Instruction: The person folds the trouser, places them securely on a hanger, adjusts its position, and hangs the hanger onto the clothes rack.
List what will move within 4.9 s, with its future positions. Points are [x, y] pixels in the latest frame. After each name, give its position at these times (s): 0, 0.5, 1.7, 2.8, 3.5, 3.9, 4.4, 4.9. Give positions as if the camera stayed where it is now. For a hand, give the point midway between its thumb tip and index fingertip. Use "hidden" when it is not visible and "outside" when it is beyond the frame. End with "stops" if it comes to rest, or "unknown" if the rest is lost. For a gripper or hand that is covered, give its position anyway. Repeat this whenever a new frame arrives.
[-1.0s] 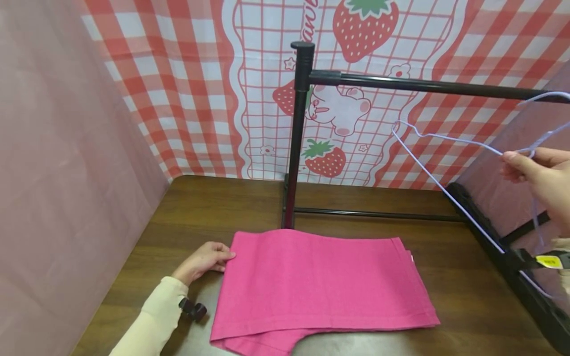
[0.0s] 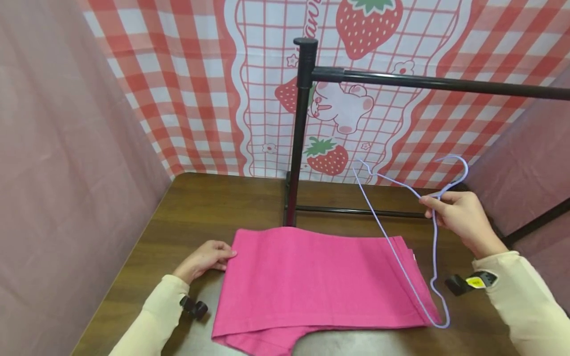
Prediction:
light purple wire hanger: [426, 201] [392, 219] [345, 244] [341, 249] stops
left hand: [243, 255] [241, 259] [243, 260] [248, 247] [285, 243] [300, 253] [315, 279] [300, 341]
right hand: [427, 205] [391, 216] [348, 240] [343, 246] stops

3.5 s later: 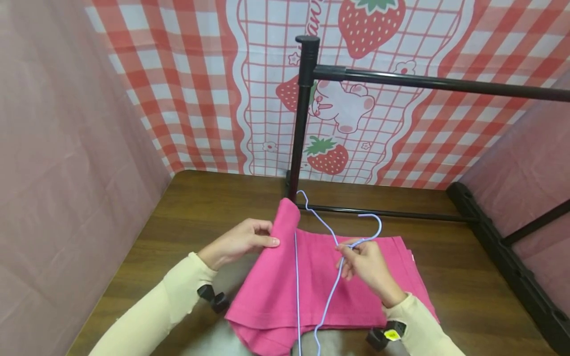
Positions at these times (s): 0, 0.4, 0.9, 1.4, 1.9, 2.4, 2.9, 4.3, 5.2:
pink trousers: [315, 282] [317, 283] [323, 288] [322, 285] [322, 283] [347, 293] [347, 292] [354, 266] [354, 266]
light purple wire hanger: [341, 249] [340, 249] [338, 251] [339, 249] [340, 249] [337, 246] [334, 247] [288, 245] [270, 245]
left hand: [285, 241] [299, 252] [314, 278] [298, 339] [301, 315] [331, 322] [310, 265] [289, 237] [283, 240]
right hand: [342, 248] [341, 247] [339, 249] [340, 248] [341, 247] [338, 244] [334, 241] [291, 253] [275, 263]

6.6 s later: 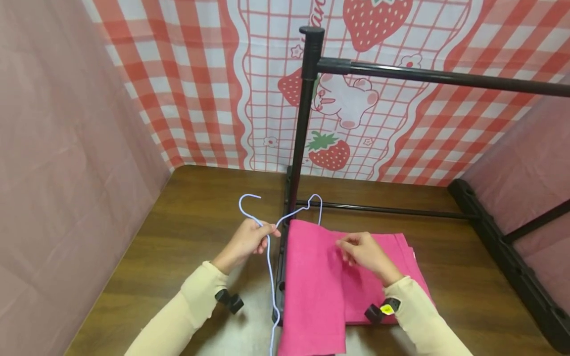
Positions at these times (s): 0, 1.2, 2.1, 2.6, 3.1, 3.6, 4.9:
pink trousers: [346, 285] [343, 279] [360, 261] [379, 262] [381, 269] [376, 273] [362, 262]
light purple wire hanger: [269, 236] [270, 241] [273, 241] [274, 241] [273, 240] [275, 241] [280, 244]
left hand: [283, 231] [284, 236] [285, 234] [286, 233] [286, 234] [286, 236] [292, 240]
right hand: [341, 244] [335, 239] [367, 214] [404, 220] [410, 237] [404, 251] [368, 214]

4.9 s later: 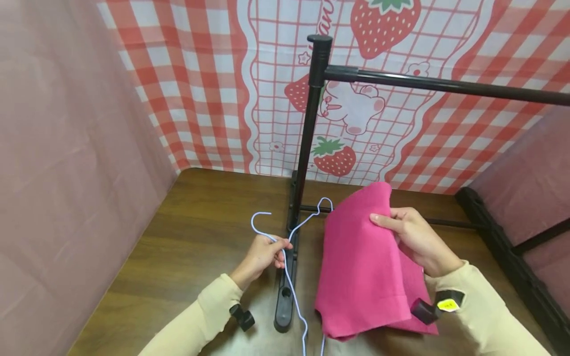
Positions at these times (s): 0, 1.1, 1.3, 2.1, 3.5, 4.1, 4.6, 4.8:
pink trousers: [367, 269] [378, 265] [377, 271] [371, 280] stops
right hand: [373, 221] [409, 237] [412, 250] [405, 284] [406, 266] [401, 265] [402, 263] [399, 268]

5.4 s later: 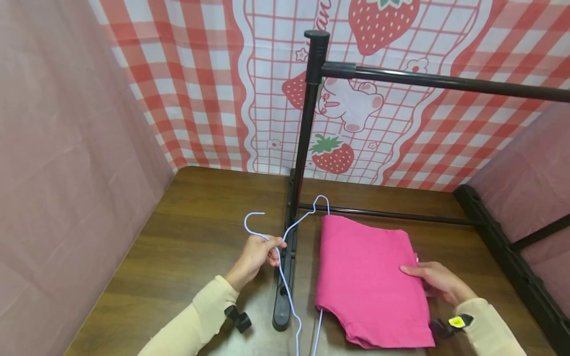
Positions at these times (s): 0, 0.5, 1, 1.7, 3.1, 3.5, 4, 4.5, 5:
light purple wire hanger: [277, 248] [280, 248] [283, 248] [289, 246] [291, 247] [296, 249] [298, 248] [300, 247] [308, 243]
left hand: [289, 242] [292, 244] [294, 246] [301, 244] [303, 244] [303, 250] [308, 238] [314, 233] [319, 226]
right hand: [406, 269] [416, 250] [382, 246] [340, 260] [300, 291] [301, 294] [304, 297] [300, 288] [303, 277]

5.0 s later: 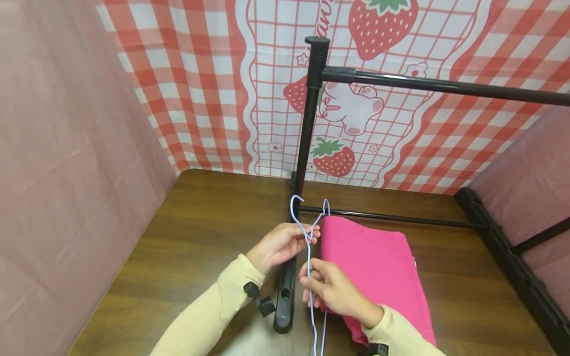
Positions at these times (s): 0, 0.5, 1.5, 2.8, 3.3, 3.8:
pink trousers: [374, 278] [369, 272] [351, 244] [366, 233] [375, 232] [392, 231]
light purple wire hanger: [309, 244] [311, 238] [388, 169] [414, 144] [434, 144] [469, 144]
left hand: [320, 228] [320, 219] [368, 158] [379, 141] [383, 145] [365, 177]
right hand: [305, 279] [308, 277] [377, 216] [422, 187] [451, 192] [490, 186]

